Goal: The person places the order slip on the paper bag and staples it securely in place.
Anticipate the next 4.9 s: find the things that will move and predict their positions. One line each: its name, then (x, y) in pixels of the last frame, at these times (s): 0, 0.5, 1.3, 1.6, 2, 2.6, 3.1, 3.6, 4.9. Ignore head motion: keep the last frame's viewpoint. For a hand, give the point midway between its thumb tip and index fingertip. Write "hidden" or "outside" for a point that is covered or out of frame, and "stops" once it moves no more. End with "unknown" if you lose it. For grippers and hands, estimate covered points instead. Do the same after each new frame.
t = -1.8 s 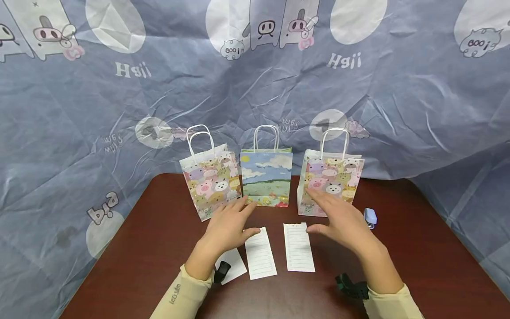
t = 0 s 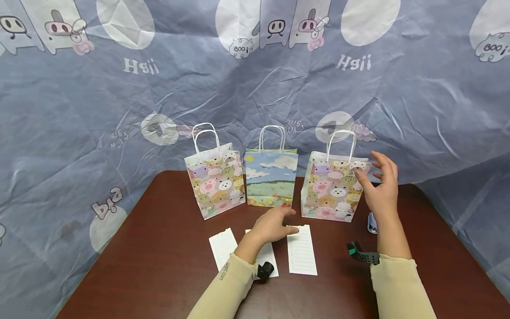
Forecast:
pastel animal-print paper bag: (334, 188) (334, 188) (334, 188) (334, 189) (333, 188) (333, 188) (333, 190) (334, 193) (319, 208)
white lined order slip: (301, 250) (301, 250) (301, 250) (301, 248) (302, 246) (302, 250) (300, 251) (301, 247) (314, 203)
left hand: (303, 221) (302, 228) (298, 232) (297, 234) (297, 238) (297, 234) (295, 230) (297, 224) (314, 187)
right hand: (370, 161) (371, 161) (369, 163) (365, 166) (364, 169) (363, 170) (364, 171) (366, 175) (350, 192)

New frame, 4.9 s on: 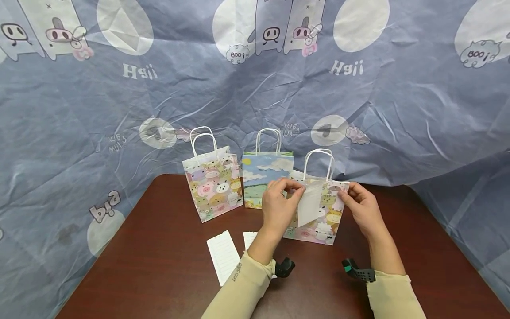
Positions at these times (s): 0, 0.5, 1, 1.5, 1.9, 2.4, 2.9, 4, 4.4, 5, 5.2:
left hand: (309, 188) (305, 185) (301, 177) (305, 183) stops
right hand: (344, 193) (342, 193) (339, 193) (332, 185) (331, 185) (332, 185) (332, 185) (379, 206) (376, 215) stops

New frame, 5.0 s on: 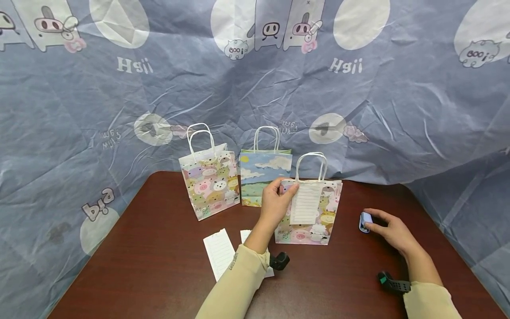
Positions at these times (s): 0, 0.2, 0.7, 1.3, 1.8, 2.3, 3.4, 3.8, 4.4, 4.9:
small light-blue stapler: (365, 222) (364, 222) (365, 211) (362, 199) (359, 188) (358, 184) (320, 179) (314, 176) (312, 178) (310, 178)
right hand: (370, 216) (370, 216) (371, 207) (371, 196) (368, 188) (365, 185) (325, 181) (319, 178) stops

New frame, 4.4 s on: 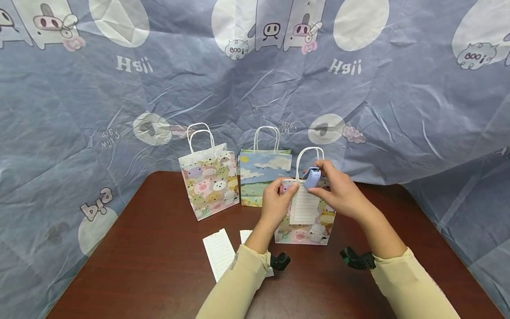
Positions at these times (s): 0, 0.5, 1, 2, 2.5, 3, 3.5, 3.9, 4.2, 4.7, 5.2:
small light-blue stapler: (313, 177) (312, 177) (312, 177) (311, 177) (312, 177) (313, 177) (312, 179) (313, 180) (317, 179) (324, 183) (345, 182)
right hand: (316, 179) (315, 179) (315, 179) (315, 180) (315, 180) (316, 181) (315, 180) (315, 182) (316, 180) (324, 184) (345, 185)

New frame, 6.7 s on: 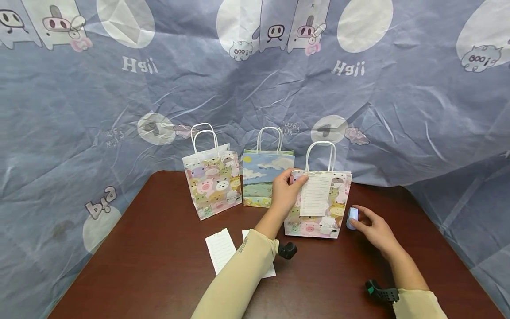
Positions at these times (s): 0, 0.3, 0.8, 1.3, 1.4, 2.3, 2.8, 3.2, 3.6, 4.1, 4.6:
pastel animal-print paper bag: (316, 204) (323, 201) (330, 194) stops
white lined order slip: (316, 195) (322, 192) (329, 186) stops
small light-blue stapler: (352, 218) (353, 222) (355, 226) (356, 228) stops
left hand: (313, 174) (320, 171) (326, 165) (327, 163) (327, 163) (326, 156) (321, 151) (295, 178) (257, 201) (252, 228) (251, 231)
right hand: (358, 213) (358, 217) (360, 221) (361, 222) (361, 222) (362, 222) (363, 221) (366, 218) (376, 206) (361, 186) (333, 166)

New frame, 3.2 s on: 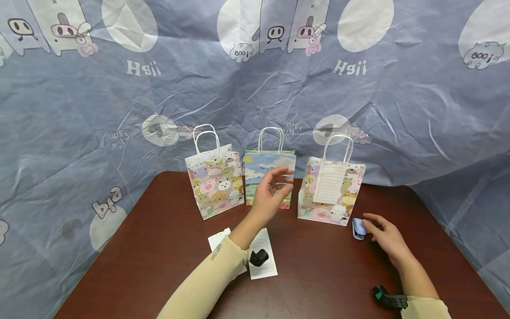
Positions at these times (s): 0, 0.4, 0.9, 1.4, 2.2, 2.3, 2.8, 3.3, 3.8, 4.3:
white lined order slip: (261, 253) (261, 253) (261, 253) (261, 253) (261, 253) (261, 253) (260, 251) (255, 252) (255, 246) (257, 241)
left hand: (295, 177) (258, 201) (253, 227) (253, 231) (253, 233) (254, 234) (254, 234) (253, 235) (251, 231) (251, 224)
right hand: (369, 218) (378, 206) (362, 186) (334, 165) (306, 148) (304, 149) (294, 152) (291, 158) (290, 160) (294, 163)

